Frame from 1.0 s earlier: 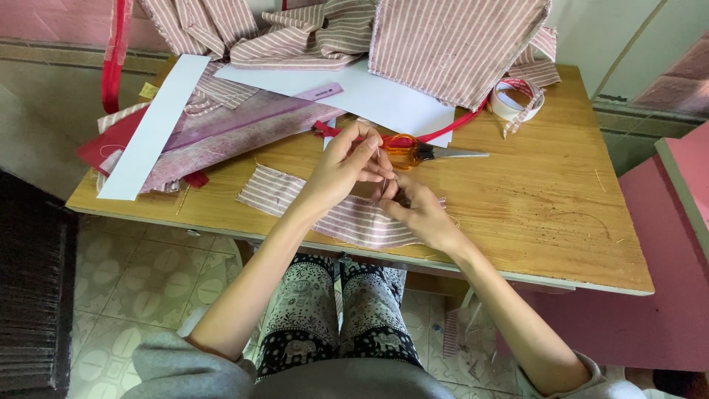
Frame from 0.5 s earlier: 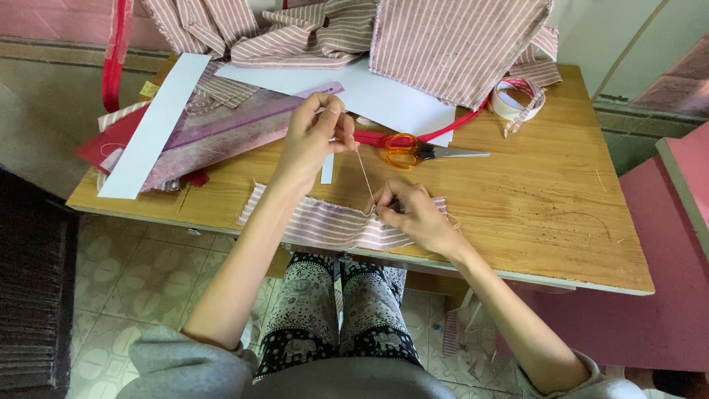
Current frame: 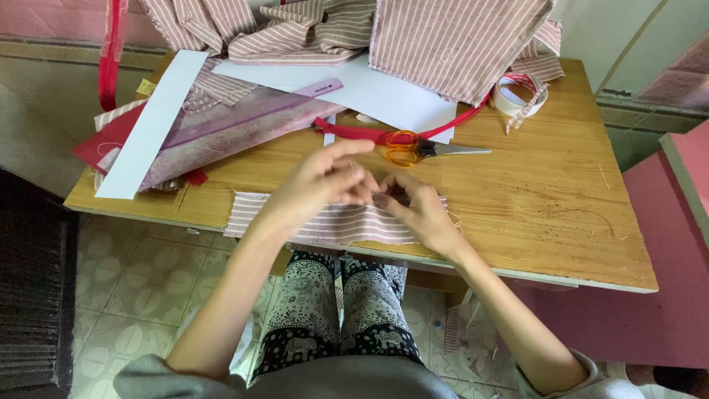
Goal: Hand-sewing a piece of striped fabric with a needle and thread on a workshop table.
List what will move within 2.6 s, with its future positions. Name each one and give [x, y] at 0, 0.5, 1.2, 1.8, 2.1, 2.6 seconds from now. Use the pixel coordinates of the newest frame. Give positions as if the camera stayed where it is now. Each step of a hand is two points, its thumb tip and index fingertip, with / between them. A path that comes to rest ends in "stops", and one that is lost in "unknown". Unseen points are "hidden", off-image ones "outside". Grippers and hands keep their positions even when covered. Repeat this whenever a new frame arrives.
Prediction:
needle with pale thread: [370, 193] [358, 208] [363, 211] [366, 212] [366, 212] [368, 205]
left hand: [359, 173]/[372, 148] [351, 205]/[356, 216] [353, 217]/[360, 212] [361, 227]/[363, 223] [360, 225]/[364, 222] [359, 214]/[357, 210]
right hand: [381, 205]/[378, 198] [371, 206]/[370, 201] [379, 202]/[370, 212] stops

